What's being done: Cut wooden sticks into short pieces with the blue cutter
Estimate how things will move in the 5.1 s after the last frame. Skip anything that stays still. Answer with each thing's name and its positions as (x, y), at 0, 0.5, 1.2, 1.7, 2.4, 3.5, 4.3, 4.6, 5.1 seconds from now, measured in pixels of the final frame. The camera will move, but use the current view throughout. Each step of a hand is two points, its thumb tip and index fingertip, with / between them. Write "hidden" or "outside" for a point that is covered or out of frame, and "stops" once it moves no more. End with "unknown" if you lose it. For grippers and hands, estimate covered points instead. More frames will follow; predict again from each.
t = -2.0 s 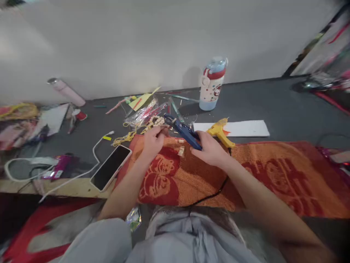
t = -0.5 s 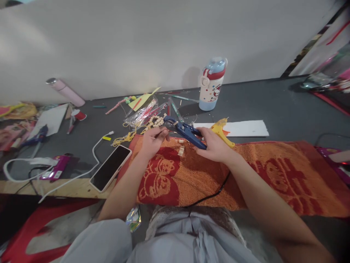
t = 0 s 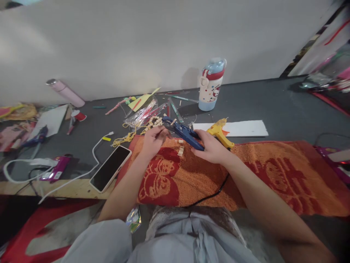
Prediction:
left hand: (168, 129)/(170, 138) (167, 130)/(170, 130) (169, 131)/(173, 133) (166, 131)/(171, 134) (165, 131)/(170, 134) (164, 133)/(168, 136) (169, 128)/(167, 138) (168, 130)/(169, 136) (164, 133)/(168, 131)
right hand: (192, 149)/(190, 134) (193, 148)/(191, 135) (193, 147)/(191, 135) (191, 146)/(193, 143) (189, 147)/(192, 142) (191, 151)/(190, 137) (192, 148)/(191, 134) (191, 149)/(191, 135) (189, 152)/(188, 144)

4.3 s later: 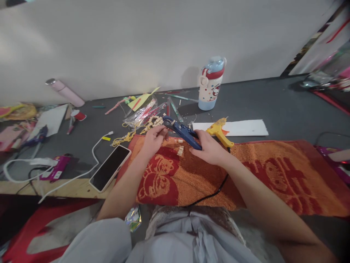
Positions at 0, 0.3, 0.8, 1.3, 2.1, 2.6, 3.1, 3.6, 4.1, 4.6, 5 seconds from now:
left hand: (168, 128)/(166, 138) (167, 130)/(169, 135) (163, 132)/(167, 131) (164, 132)/(167, 135) (165, 132)/(169, 133) stops
right hand: (191, 148)/(191, 134) (190, 148)/(190, 135) (188, 152)/(188, 143) (188, 150)/(189, 136) (188, 151)/(190, 137) (188, 151)/(189, 138) (188, 151)/(189, 138) (188, 151)/(189, 138) (188, 151)/(188, 138) (191, 154)/(187, 143) (191, 152)/(190, 138)

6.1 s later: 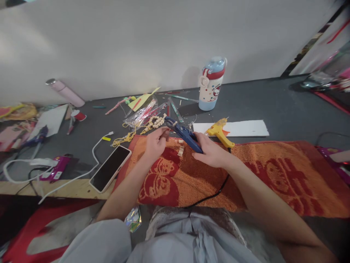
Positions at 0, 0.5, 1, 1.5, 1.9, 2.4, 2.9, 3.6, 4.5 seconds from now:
right hand: (193, 154)/(190, 136) (193, 151)/(192, 133) (194, 155)/(188, 140) (193, 154)/(189, 139) (194, 156)/(188, 140) (195, 157)/(188, 143) (194, 155)/(189, 140) (195, 153)/(189, 135) (193, 150)/(190, 137)

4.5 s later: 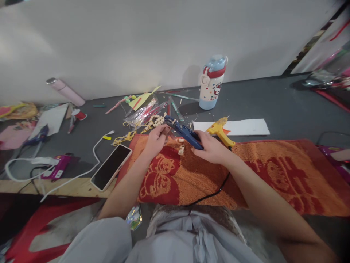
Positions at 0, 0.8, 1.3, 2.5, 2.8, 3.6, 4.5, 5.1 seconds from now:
left hand: (171, 126)/(171, 132) (172, 127)/(168, 133) (172, 127)/(170, 133) (168, 130)/(170, 137) (168, 130)/(170, 135) (166, 131)/(169, 134) (165, 132)/(168, 134) (167, 130)/(168, 135)
right hand: (193, 149)/(191, 135) (194, 148)/(191, 135) (194, 148)/(192, 137) (192, 149)/(190, 138) (192, 148)/(191, 138) (192, 148)/(190, 138) (191, 147)/(191, 139) (190, 148)/(193, 143)

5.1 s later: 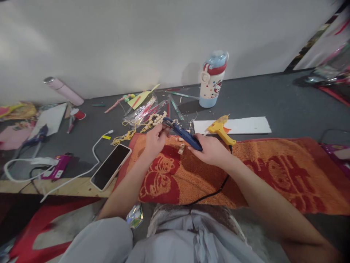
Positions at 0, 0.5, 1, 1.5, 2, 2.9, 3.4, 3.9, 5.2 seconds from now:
right hand: (190, 147)/(193, 142) (189, 148)/(191, 141) (191, 148)/(190, 135) (191, 148)/(192, 137) (192, 148)/(192, 138) (189, 148)/(192, 142) (190, 148)/(192, 144) stops

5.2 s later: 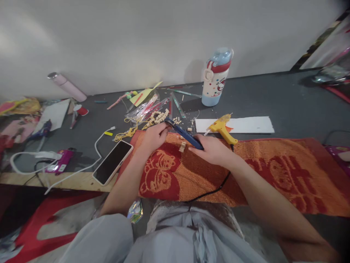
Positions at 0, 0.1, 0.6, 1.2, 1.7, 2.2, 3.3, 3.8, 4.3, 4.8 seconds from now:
blue cutter: (184, 134) (185, 136) (186, 136) (186, 141) (188, 131) (188, 129) (189, 128) (194, 122) stops
thin wooden stick: (168, 127) (168, 129) (165, 144) (158, 147) (162, 149) (173, 148) (171, 142) (174, 135) (175, 143) (175, 140)
left hand: (167, 129)/(170, 131) (168, 131)/(170, 133) (169, 144)/(169, 146) (160, 148)/(160, 151) (165, 154)/(165, 151) (176, 155)/(171, 155) (175, 147)/(170, 150) (176, 137)/(174, 141) (178, 150)/(177, 151) (177, 147)/(178, 143)
right hand: (190, 148)/(193, 144) (190, 149)/(193, 145) (191, 150)/(194, 148) (206, 145)/(202, 137) (202, 143)/(204, 131) (201, 143)/(203, 132) (202, 142)/(204, 132) (197, 138)/(202, 131) stops

